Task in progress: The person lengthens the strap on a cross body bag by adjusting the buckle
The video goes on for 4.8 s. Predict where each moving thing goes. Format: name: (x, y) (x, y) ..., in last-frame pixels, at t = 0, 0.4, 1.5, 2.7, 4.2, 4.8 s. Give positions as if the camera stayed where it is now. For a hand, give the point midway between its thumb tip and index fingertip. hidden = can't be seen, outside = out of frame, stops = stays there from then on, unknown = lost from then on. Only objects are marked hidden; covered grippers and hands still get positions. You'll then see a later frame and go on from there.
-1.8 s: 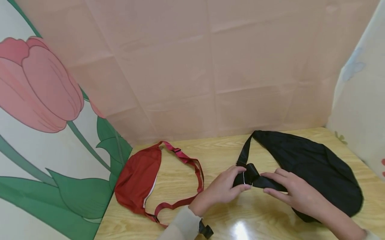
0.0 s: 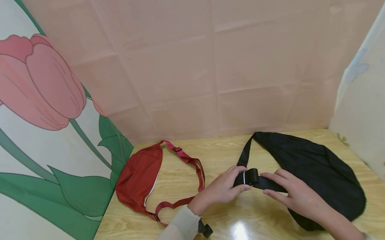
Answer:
left hand: (256, 178) (255, 177) (253, 177) (250, 175) (243, 185) (230, 200)
right hand: (270, 184) (269, 183) (273, 184) (276, 185) (276, 192) (261, 224)

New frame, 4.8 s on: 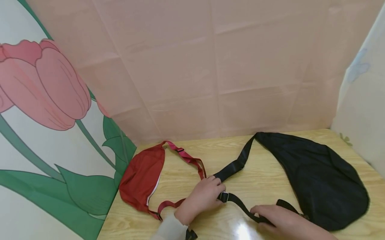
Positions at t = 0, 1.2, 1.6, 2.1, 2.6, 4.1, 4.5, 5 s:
black crossbody bag: (318, 171) (320, 171) (332, 168) (340, 165) (341, 164) (343, 164) (338, 163) (338, 163)
left hand: (231, 199) (225, 193) (225, 189) (225, 190) (225, 191) (231, 190) (226, 186) (213, 186)
right hand: (262, 223) (296, 172) (307, 168) (315, 165) (318, 163) (316, 160) stops

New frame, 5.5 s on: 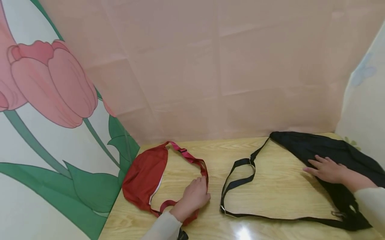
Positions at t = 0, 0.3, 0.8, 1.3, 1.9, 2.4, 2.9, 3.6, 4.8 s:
red crossbody bag: (146, 176) (147, 176) (147, 177) (150, 176) (154, 175) (165, 171) (173, 165) stops
left hand: (213, 188) (210, 185) (207, 194) (206, 212) (195, 220) (178, 201) (173, 182) (202, 174) (209, 177)

